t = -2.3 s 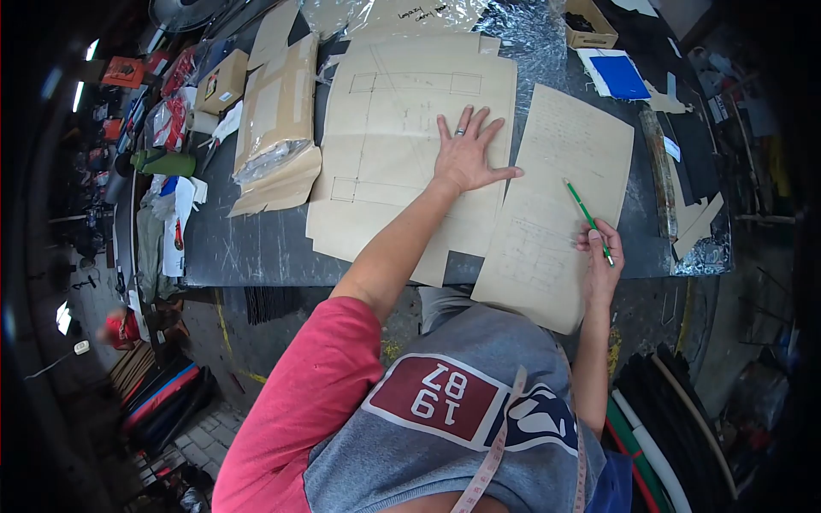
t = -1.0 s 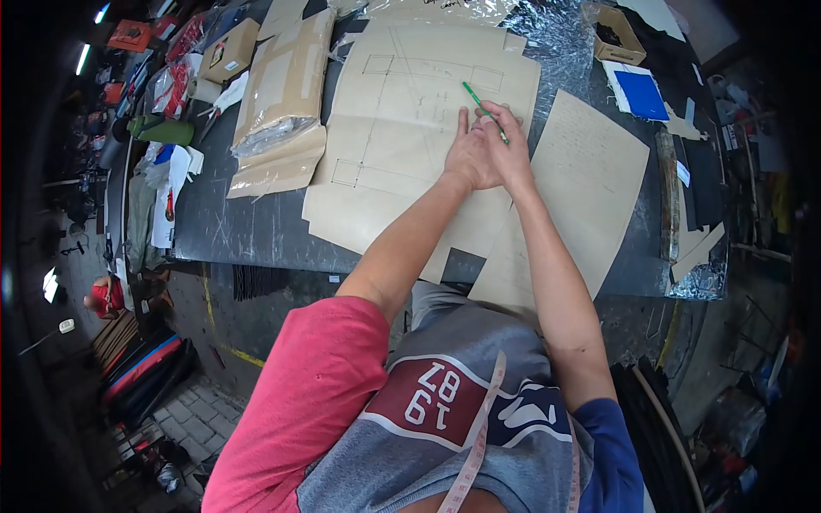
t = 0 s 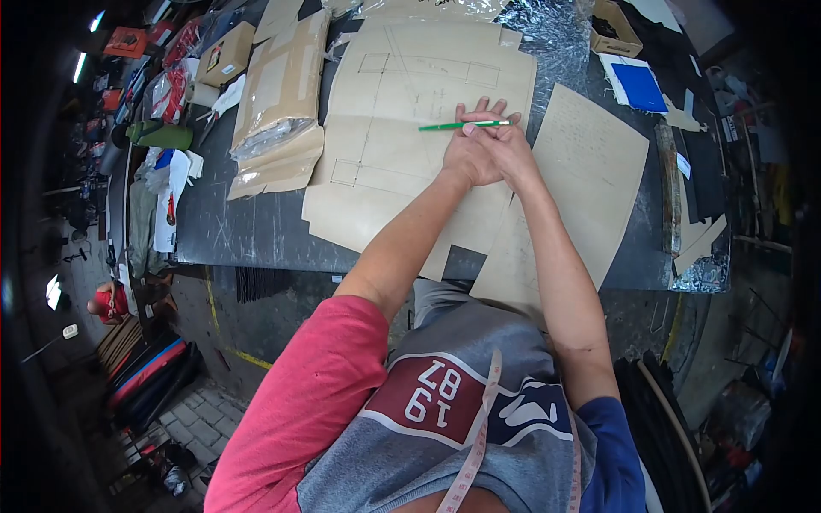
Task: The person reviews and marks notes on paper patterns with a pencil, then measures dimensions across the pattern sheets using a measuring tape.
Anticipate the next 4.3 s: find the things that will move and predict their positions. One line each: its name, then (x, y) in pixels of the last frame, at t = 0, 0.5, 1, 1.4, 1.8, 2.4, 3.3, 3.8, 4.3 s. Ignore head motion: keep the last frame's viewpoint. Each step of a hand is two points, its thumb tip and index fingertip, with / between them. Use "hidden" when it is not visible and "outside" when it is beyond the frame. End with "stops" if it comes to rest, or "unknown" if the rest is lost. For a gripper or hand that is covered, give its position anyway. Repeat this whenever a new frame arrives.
green pencil: (463, 126) (437, 91) (521, 126) (614, 165) (609, 173) (566, 195) (564, 192) (565, 192) (571, 202)
left hand: (511, 166)/(510, 120) (524, 178)/(514, 115) stops
right hand: (468, 129)/(464, 115) (450, 105)/(441, 94) (531, 132)/(521, 120) (620, 173)/(612, 161) (615, 183)/(609, 166) (561, 212)/(561, 191) (557, 210)/(559, 191) (553, 213)/(559, 191) (550, 221)/(564, 200)

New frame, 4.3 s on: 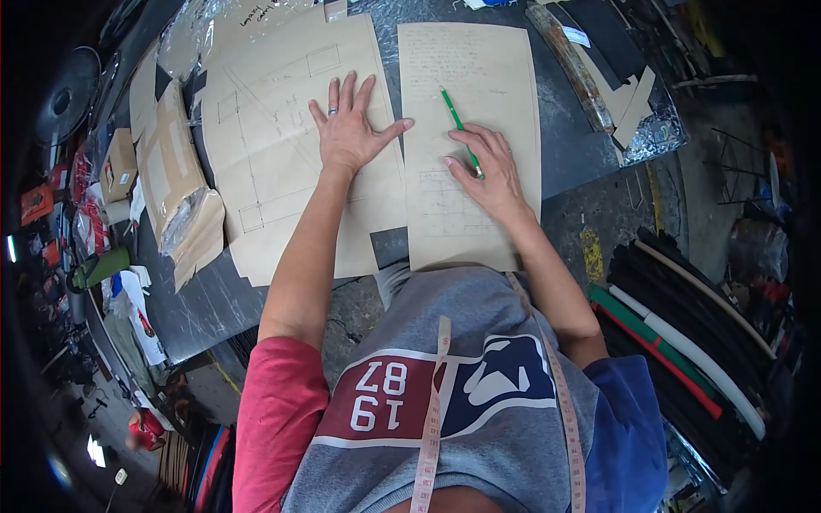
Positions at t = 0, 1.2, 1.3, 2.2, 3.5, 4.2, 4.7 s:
green pencil: (462, 132) (462, 132) (453, 136) (452, 136) (448, 137) (367, 176) (332, 163)
right hand: (450, 162)/(452, 134) (454, 162)/(456, 134) (452, 166)/(451, 138) (445, 167)/(445, 134) (441, 168)/(442, 137) (381, 205)/(365, 182) (348, 202)/(328, 174)

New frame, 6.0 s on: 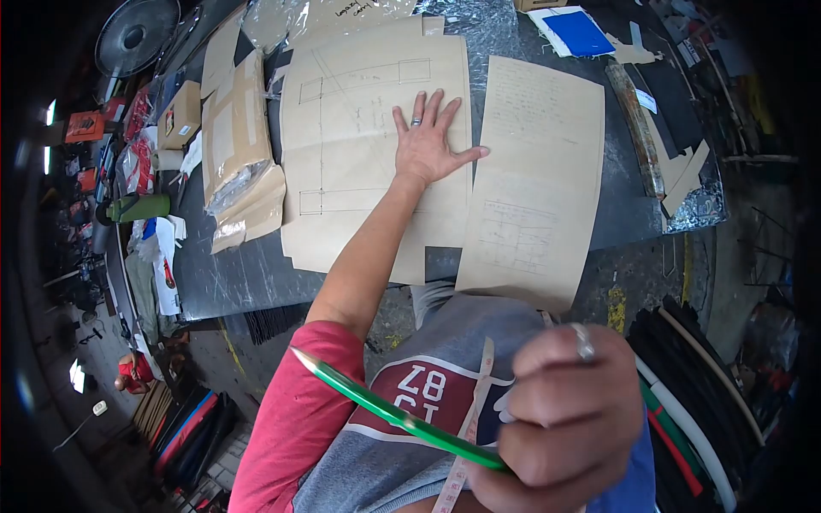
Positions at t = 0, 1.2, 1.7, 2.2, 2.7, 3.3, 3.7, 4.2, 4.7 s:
green pencil: (430, 433) (430, 485) (315, 463) (342, 463) (373, 472) (408, 458) (448, 455) (470, 455) (480, 453)
right hand: (456, 467)/(464, 457) outside/(515, 501) outside/(520, 501) outside outside/(462, 512) outside/(472, 496) outside/(502, 490) outside/(506, 492) (500, 512)/(513, 494)

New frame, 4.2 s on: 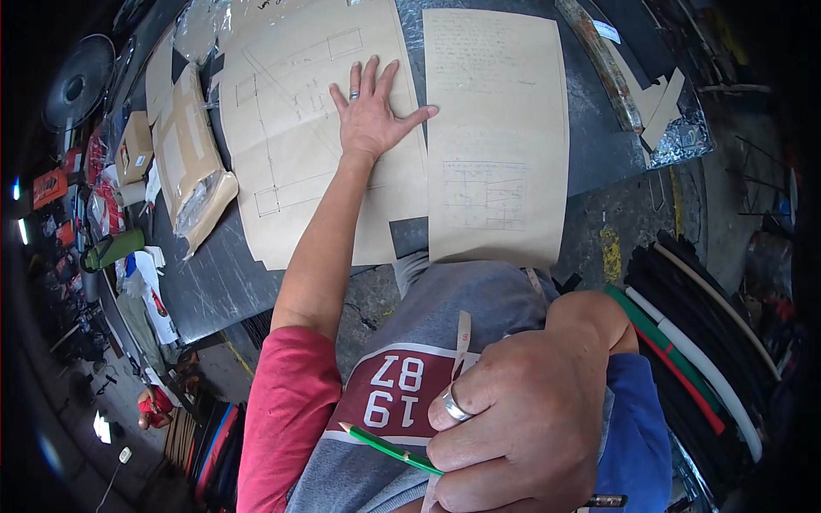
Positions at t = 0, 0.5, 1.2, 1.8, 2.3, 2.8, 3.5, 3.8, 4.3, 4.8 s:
green pencil: (434, 468) (442, 466) (420, 290) (495, 120) (493, 121) (495, 121) (492, 122) stops
right hand: outside/(481, 504) outside/(486, 507) (429, 342)/(426, 308) (489, 124)/(490, 111) (488, 127)/(493, 114) (490, 126)/(493, 114) (487, 127)/(491, 116) stops

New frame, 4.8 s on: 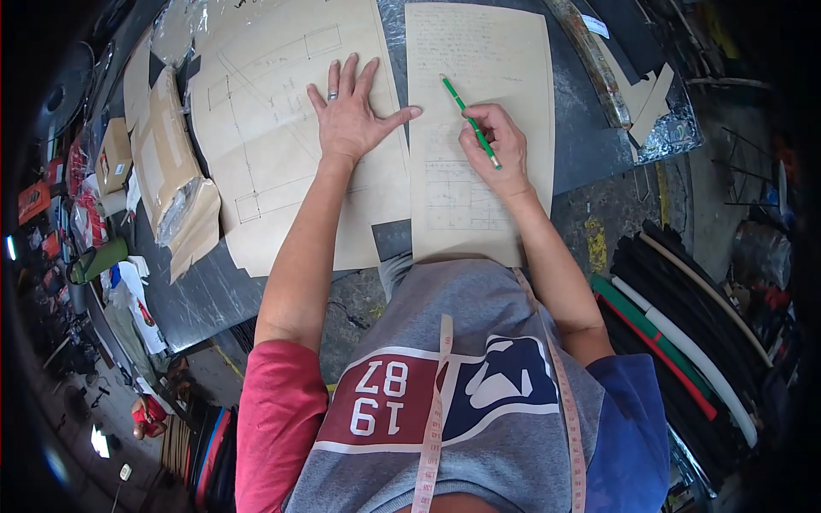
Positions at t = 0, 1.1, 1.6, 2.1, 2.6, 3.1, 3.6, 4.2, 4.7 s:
right hand: (465, 128)/(470, 114) (465, 118)/(466, 97) stops

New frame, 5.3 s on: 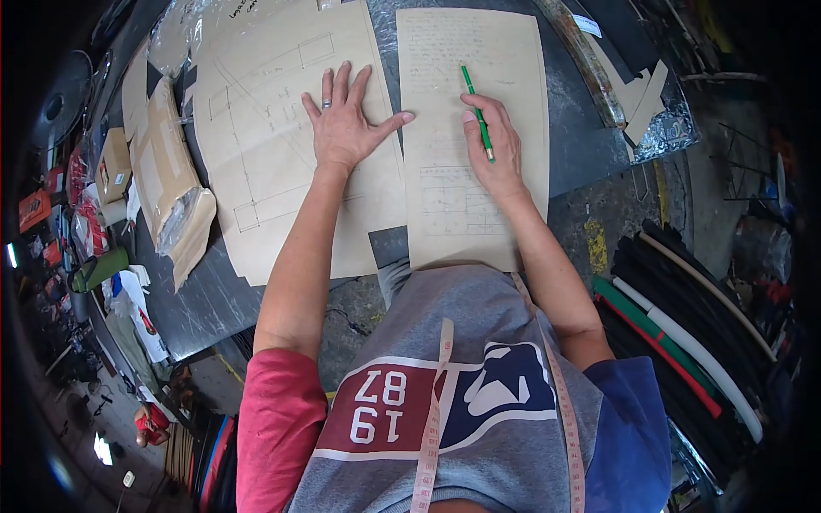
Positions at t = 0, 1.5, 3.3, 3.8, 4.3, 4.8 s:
green pencil: (478, 112) (460, 125) hidden (460, 125) stops
right hand: (469, 116)/(467, 98) (442, 141)/(447, 117) unknown

